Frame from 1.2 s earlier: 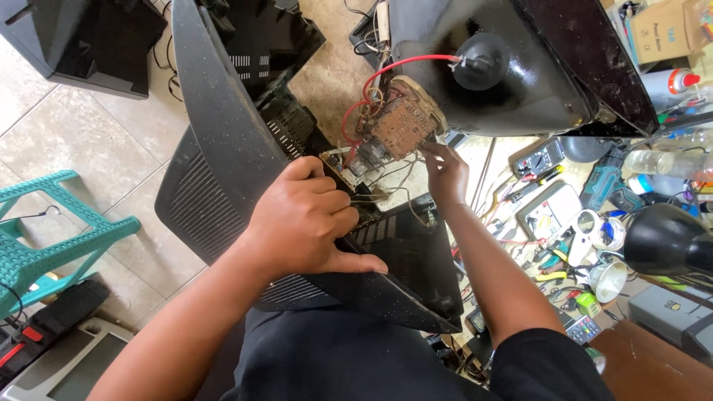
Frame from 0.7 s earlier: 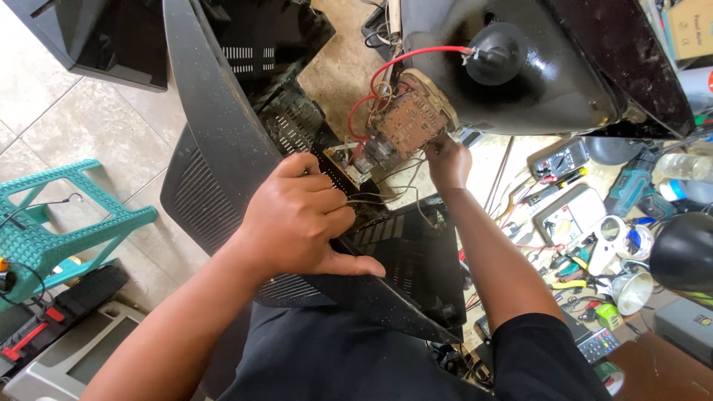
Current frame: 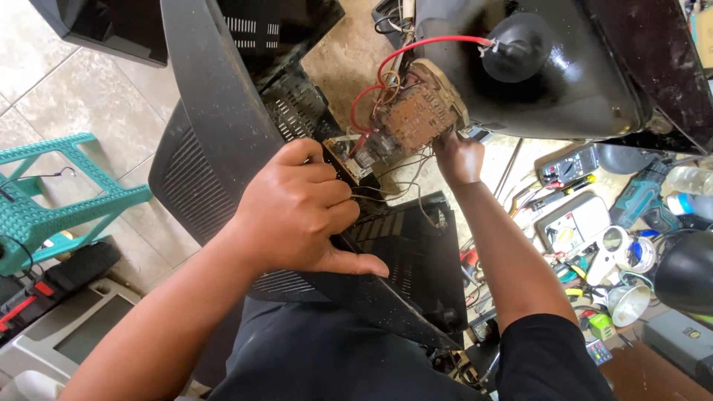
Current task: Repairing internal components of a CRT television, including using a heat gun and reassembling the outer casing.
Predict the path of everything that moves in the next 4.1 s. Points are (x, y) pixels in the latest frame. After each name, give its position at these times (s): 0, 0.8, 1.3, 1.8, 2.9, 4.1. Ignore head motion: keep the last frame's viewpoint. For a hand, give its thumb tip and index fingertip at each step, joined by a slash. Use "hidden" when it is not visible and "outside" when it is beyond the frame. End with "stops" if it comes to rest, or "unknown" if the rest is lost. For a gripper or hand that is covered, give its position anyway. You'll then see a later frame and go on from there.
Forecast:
black plastic TV back cover: (265, 176) (275, 177) (316, 174) (330, 170) (385, 162) (393, 138)
left hand: (393, 274)/(322, 227) (401, 269)/(329, 223) (398, 275)/(322, 234) (399, 274)/(326, 235) (449, 244)/(382, 206) (543, 134)/(494, 102)
right hand: (441, 133)/(442, 151) (440, 137)/(438, 156) (442, 160)/(439, 166) (433, 169)/(424, 164) (410, 190)/(406, 179) (517, 144)/(488, 144)

